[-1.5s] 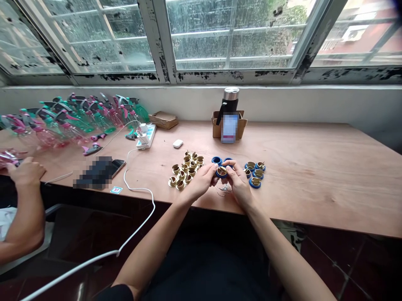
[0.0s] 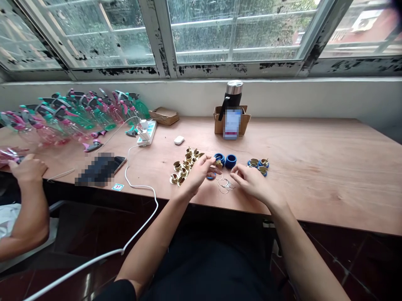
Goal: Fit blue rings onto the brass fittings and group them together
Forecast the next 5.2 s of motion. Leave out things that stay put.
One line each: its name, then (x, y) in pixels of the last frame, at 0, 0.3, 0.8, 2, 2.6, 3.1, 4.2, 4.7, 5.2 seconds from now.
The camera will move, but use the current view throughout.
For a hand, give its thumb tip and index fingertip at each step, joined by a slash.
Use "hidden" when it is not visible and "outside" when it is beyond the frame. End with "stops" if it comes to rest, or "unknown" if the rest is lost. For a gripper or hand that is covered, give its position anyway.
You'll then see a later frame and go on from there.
brass fitting with blue ring: (218, 164) (214, 162) (215, 162) (218, 178) (217, 169) (226, 168) (227, 174) stops
left hand: (218, 158)/(215, 162) (218, 157)/(215, 158) (213, 156)/(221, 161) (227, 170)/(224, 177) (223, 173)/(222, 168) (230, 172)/(227, 168) (229, 185)/(232, 170) (227, 186)/(232, 171) (228, 183)/(230, 167)
right hand: (231, 174)/(231, 177) (231, 185)/(232, 186) (233, 186)/(234, 191) (228, 173)/(231, 178) (227, 170)/(230, 174) (231, 172)/(232, 174) (231, 179)/(232, 185) (232, 182)/(232, 188) (229, 180)/(233, 183)

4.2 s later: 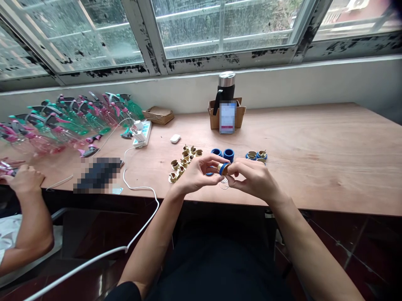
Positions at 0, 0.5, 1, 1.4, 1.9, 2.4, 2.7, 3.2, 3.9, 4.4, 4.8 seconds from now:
brass fitting with blue ring: (223, 169) (223, 170) (222, 168) (224, 166) (222, 165) (233, 168) (269, 155) (271, 161) stops
brass fitting: hidden hidden hidden hidden hidden hidden hidden hidden hidden (196, 159) (198, 151)
left hand: (226, 180)/(228, 165) (224, 181)/(228, 165) (225, 178)/(226, 162) (227, 179)/(228, 160) (230, 178)/(226, 161) (228, 174)/(227, 155) (213, 166)/(213, 160) (209, 169)/(209, 170) (201, 162)/(202, 158) (203, 159)/(200, 155) (198, 148)/(192, 147)
right hand: (228, 174)/(229, 179) (229, 177)/(229, 183) (226, 175)/(230, 178) (226, 165)/(234, 165) (229, 167)/(229, 160) (237, 163)/(239, 166) (270, 152)/(271, 155) (272, 157)/(273, 160) (261, 153)/(260, 155) (213, 179)/(208, 178) (210, 181)/(203, 180)

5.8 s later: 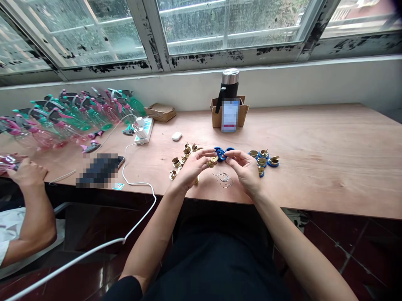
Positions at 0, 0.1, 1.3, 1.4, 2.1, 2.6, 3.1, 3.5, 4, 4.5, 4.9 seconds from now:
brass fitting: (213, 161) (213, 160) (218, 162) (218, 162) (221, 160) (220, 165) (219, 166) (220, 167) (220, 170) (223, 168) (223, 166)
blue ring: (221, 156) (222, 155) (217, 164) (217, 164) (221, 162) (220, 167) (219, 167) (220, 169) (221, 171) (222, 170) (223, 168)
left hand: (212, 159)/(215, 151) (212, 157)/(215, 151) (217, 163)/(219, 151) (217, 163)/(220, 151) (221, 156)/(222, 160) (220, 157)/(221, 168) (221, 154)/(220, 170) (224, 157)/(218, 173) (225, 157)/(219, 175) (225, 158)/(220, 174) (225, 155)/(222, 171)

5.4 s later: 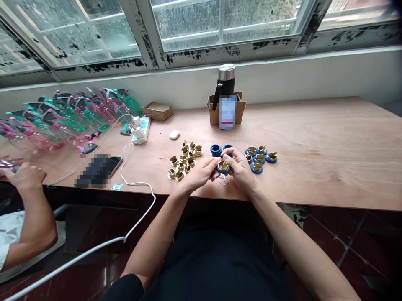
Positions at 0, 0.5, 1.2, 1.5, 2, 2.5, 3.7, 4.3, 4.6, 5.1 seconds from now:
brass fitting: (224, 166) (221, 164) (221, 163) (222, 161) (221, 162) (218, 157) (210, 155) (214, 170) (213, 172) (215, 167)
blue ring: (224, 168) (221, 166) (221, 165) (222, 163) (221, 164) (218, 157) (210, 157) hidden hidden hidden
left hand: (226, 157)/(220, 170) (223, 155)/(221, 169) (222, 153)/(218, 169) (220, 152)/(220, 167) (221, 152)/(222, 167) (217, 150)/(219, 158) (209, 153)/(214, 148) (225, 159)/(222, 164) (225, 158)/(219, 167) (224, 159)/(218, 163)
right hand: (224, 155)/(223, 156) (225, 153)/(224, 156) (224, 154)/(223, 156) (225, 153)/(225, 153) (224, 155)/(223, 154) (225, 153)/(225, 152) (229, 169)/(233, 173) (225, 153)/(228, 161) (222, 155)/(224, 161) (223, 156)/(224, 162)

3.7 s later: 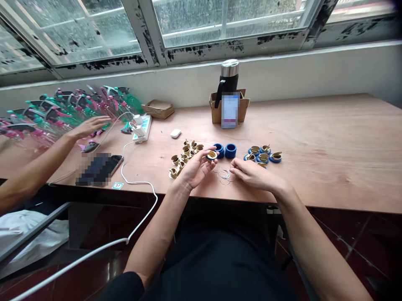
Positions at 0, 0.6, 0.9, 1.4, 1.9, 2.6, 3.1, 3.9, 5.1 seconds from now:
brass fitting: (212, 155) (216, 170) (215, 172) (217, 167) (219, 158) (224, 157) (224, 162) (222, 159) (229, 161)
blue ring: (212, 156) hidden hidden hidden (218, 159) (222, 157) (220, 161) (219, 159) (229, 159)
left hand: (211, 152)/(216, 147) (227, 158)/(224, 164) (228, 158)/(221, 167) (226, 159)/(221, 163) (220, 151)/(226, 157) (224, 157)/(231, 154) (224, 169)/(233, 156) (223, 170)/(226, 152) (225, 154)/(222, 162)
right hand: (231, 168)/(236, 173) (227, 152)/(230, 161) (224, 154)/(226, 161) (225, 156)/(226, 162) (233, 157)/(232, 160) (226, 162)/(229, 164) (228, 169)/(230, 173) (227, 166)/(226, 164) (224, 167)/(224, 157)

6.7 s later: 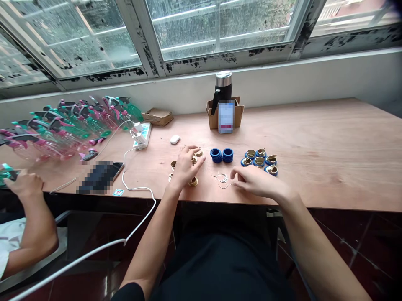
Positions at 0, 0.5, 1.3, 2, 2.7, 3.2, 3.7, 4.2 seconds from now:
brass fitting: (198, 154) (198, 147) (201, 152) (203, 148) (211, 153) (220, 155) (220, 158) (219, 165)
blue ring: (215, 152) (215, 152) (215, 152) (215, 152) (217, 155) (217, 155) (216, 158) (219, 161)
left hand: (204, 157)/(203, 151) (193, 146)/(192, 143) (198, 149)/(202, 144) (200, 150)/(202, 149) (207, 154)/(207, 149) (215, 156)/(210, 157) (217, 155)/(219, 157) (220, 159)/(223, 162)
right hand: (236, 182)/(235, 183) (231, 180)/(236, 185) (215, 170)/(213, 150) (214, 171)/(211, 154) (221, 158)/(223, 158) (218, 162)/(223, 160) (216, 164)/(218, 154) (222, 158)/(221, 159)

